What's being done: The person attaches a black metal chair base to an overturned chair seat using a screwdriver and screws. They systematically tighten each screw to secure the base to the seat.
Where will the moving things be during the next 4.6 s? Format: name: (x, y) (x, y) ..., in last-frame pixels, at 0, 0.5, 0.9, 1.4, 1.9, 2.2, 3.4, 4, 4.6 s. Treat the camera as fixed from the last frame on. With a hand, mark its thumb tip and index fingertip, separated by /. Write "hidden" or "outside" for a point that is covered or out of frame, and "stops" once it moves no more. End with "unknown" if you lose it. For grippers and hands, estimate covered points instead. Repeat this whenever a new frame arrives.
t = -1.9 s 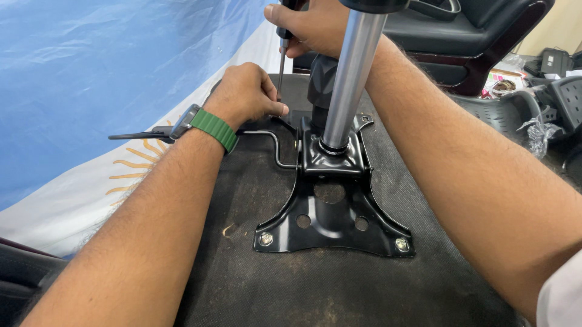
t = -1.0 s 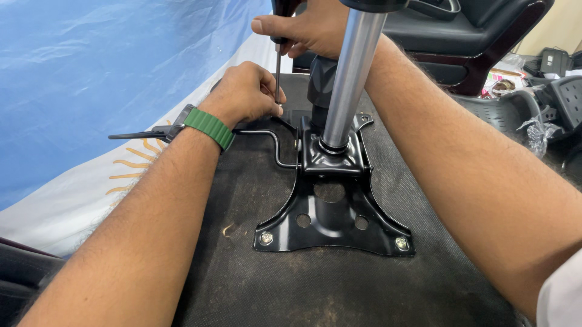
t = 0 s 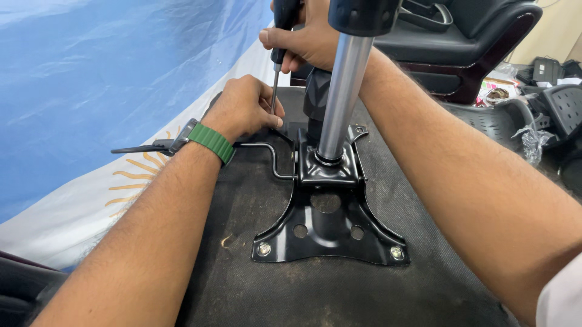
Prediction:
left hand: (278, 126)/(276, 117) (278, 127)/(270, 120) (274, 127)/(274, 118) (274, 128)/(274, 119) (274, 128)/(272, 120) (280, 124)/(268, 122) (282, 101)/(272, 107) stops
right hand: (262, 35)/(278, 23) (268, 20)/outside (269, 23)/outside (268, 25)/(278, 2) (264, 29)/(279, 4) (254, 35)/(277, 5) (255, 38)/(274, 26) (255, 38)/(276, 22) (257, 37)/(268, 19)

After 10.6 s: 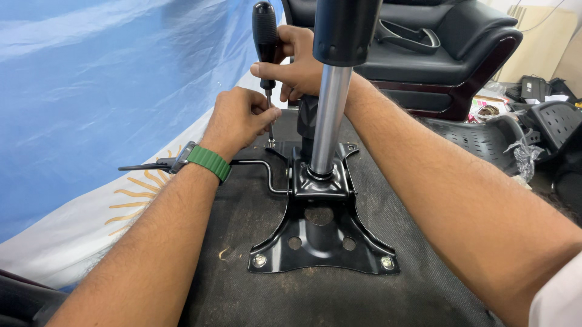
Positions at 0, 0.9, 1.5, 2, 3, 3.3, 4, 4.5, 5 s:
right hand: (258, 69)/(272, 49) (258, 68)/(273, 46) (261, 70)/(271, 44) (260, 70)/(271, 44) (257, 73)/(266, 53) (257, 72)/(268, 58) (255, 72)/(271, 61) (258, 75)/(270, 48) (255, 75)/(267, 55)

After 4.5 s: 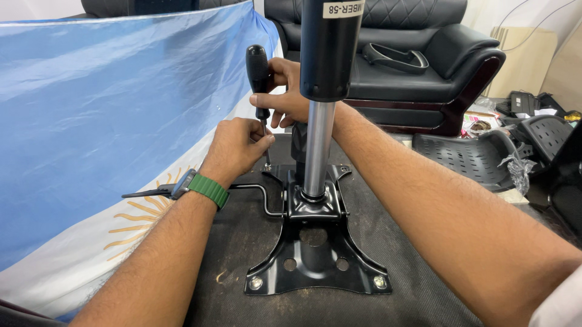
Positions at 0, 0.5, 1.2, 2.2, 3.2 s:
right hand: (253, 100)/(265, 74) (251, 100)/(262, 81) (250, 97)/(261, 82) (244, 101)/(263, 88) (247, 95)/(267, 81)

